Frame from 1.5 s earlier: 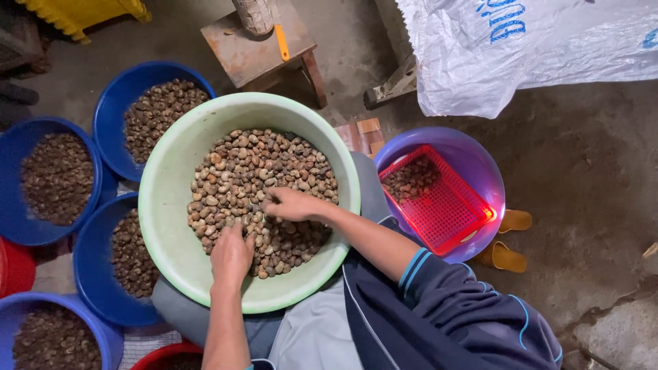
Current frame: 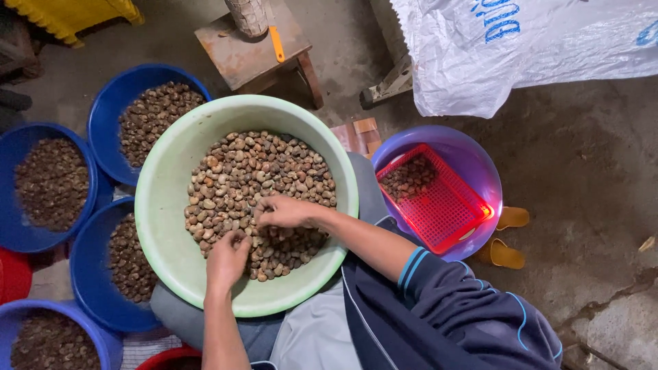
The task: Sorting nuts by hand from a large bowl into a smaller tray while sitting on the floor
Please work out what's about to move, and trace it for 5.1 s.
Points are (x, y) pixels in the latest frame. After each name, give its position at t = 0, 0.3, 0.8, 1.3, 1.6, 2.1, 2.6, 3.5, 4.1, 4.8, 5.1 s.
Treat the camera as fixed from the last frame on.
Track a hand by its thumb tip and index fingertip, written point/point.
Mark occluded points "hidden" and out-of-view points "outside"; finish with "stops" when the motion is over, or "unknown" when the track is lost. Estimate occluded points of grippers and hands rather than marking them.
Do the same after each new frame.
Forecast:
handful of cashew nuts: hidden hidden (239, 253) (235, 248) (241, 239) hidden hidden (221, 243) (242, 227) (352, 179) (422, 184)
left hand: (250, 241)/(245, 240) (255, 243)/(248, 243) (236, 242)/(247, 236) (226, 228)/(239, 235) (237, 224)/(243, 219) (262, 205)/(248, 199) (254, 209)/(252, 206) (214, 227)/(216, 223) (211, 212)/(213, 207) (235, 237)/(232, 231) (242, 249)/(233, 242)
right hand: (258, 222)/(261, 222) (258, 211)/(269, 212) (286, 181)/(290, 190) (285, 207)/(282, 201) (272, 202)/(279, 206) (265, 172)/(267, 187) (276, 203)/(272, 193) (276, 201)/(277, 200) (238, 202)/(236, 221) (353, 149)/(346, 163) (429, 163)/(419, 170)

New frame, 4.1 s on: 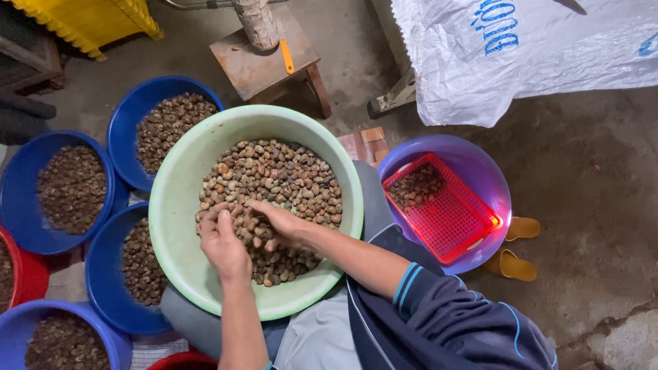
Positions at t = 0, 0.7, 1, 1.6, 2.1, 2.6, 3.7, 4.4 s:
handful of cashew nuts: (252, 227) (360, 181) (429, 188) hidden hidden hidden hidden hidden
left hand: (223, 211)/(224, 206) (245, 236)/(242, 230) (252, 249)/(243, 242) (247, 212)/(238, 206) (241, 220)/(243, 214) (249, 200)/(241, 206) (235, 206)/(239, 195) (249, 202)/(255, 194)
right hand: (249, 203)/(247, 221) (361, 151)/(354, 165) (437, 167)/(427, 174) (440, 180)/(459, 176) (394, 166)/(402, 145) (337, 188)/(331, 173) (269, 195)/(271, 193) (276, 197)/(280, 191)

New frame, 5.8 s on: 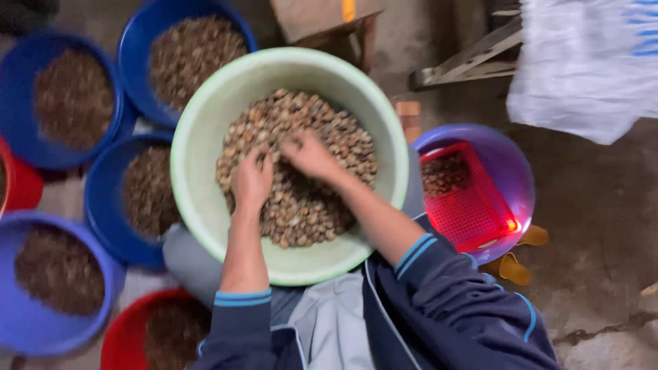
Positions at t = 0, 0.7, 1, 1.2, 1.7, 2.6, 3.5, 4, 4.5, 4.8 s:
left hand: (264, 157)/(265, 154) (273, 165)/(269, 159) (271, 164)/(268, 161) (276, 165)/(274, 161) (287, 163)/(285, 165) (261, 134)/(262, 134) (250, 147)/(258, 154) (248, 154)/(250, 155) (277, 161)/(270, 159) (282, 160)/(273, 160)
right hand: (285, 147)/(286, 148) (287, 144)/(287, 137) (290, 149)/(296, 145) (301, 122)/(301, 128) (300, 135)/(313, 138) (296, 144)/(294, 137) (283, 132)/(287, 134) (325, 113)/(323, 130) (307, 131)/(312, 136) (303, 157)/(306, 149)

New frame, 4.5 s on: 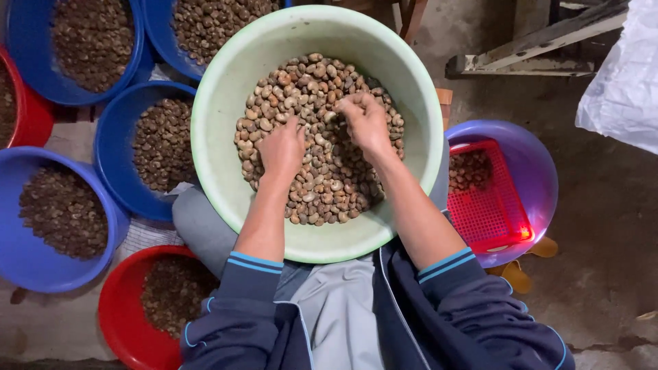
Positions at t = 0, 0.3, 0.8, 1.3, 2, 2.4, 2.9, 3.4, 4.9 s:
handful of cashew nuts: hidden hidden (281, 128) (272, 119) (312, 138) (367, 133) (487, 178) (482, 199) hidden
left hand: (300, 127)/(293, 124) (305, 127)/(296, 125) (274, 100)/(280, 109) (259, 97)/(268, 99) (304, 117)/(311, 112) (260, 118)/(259, 109) (277, 124)/(279, 115) (294, 106)/(290, 99) (306, 77)/(299, 72)
right hand: (341, 99)/(344, 105) (328, 127)/(332, 119) (325, 127)/(322, 121) (311, 119)/(314, 124) (319, 109)/(306, 126) (370, 100)/(361, 113) (503, 158)/(495, 161) (487, 184)/(483, 187) (441, 107)/(444, 91)

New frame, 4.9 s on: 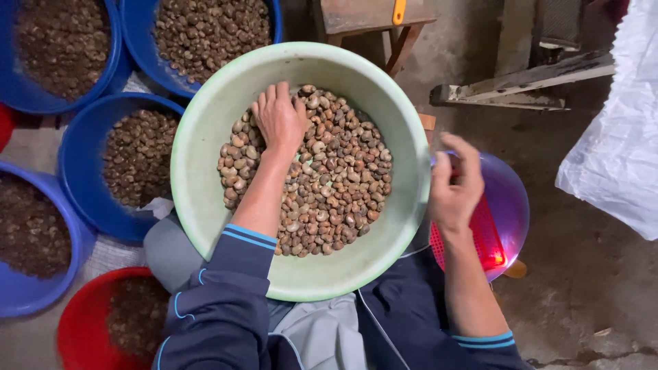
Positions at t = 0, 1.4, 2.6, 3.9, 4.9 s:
left hand: (296, 98)/(289, 93) (281, 138)/(287, 125) (286, 138)/(280, 133) (291, 141)/(285, 138) (295, 137)/(290, 132)
right hand: (440, 154)/(444, 138) (385, 104)/(381, 115) (370, 118)/(355, 113) (368, 112)/(358, 126) (332, 145)/(333, 160)

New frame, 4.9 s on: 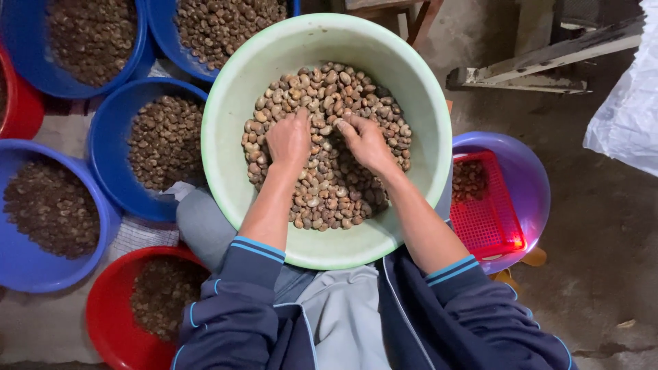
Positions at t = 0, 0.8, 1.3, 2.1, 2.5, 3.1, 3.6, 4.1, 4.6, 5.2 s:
handful of cashew nuts: hidden (290, 132) (295, 138) (304, 148) (304, 148) hidden hidden hidden hidden hidden
left hand: (308, 123)/(303, 117) (293, 111)/(291, 122) (318, 172)/(317, 159) (303, 126)/(317, 127) (305, 121)/(313, 126) (317, 145)/(314, 151) (288, 182)/(283, 181) (294, 176)/(287, 173) (288, 169)/(281, 162) (278, 163)/(274, 156)
right hand: (343, 124)/(343, 139) (358, 122)/(350, 122) (366, 117)/(358, 120) (383, 112)/(381, 107) (362, 118)/(358, 112) (384, 98)/(369, 102) (363, 106)/(370, 133) (316, 180)/(311, 170) (309, 180)/(309, 177) (362, 133)/(356, 122)

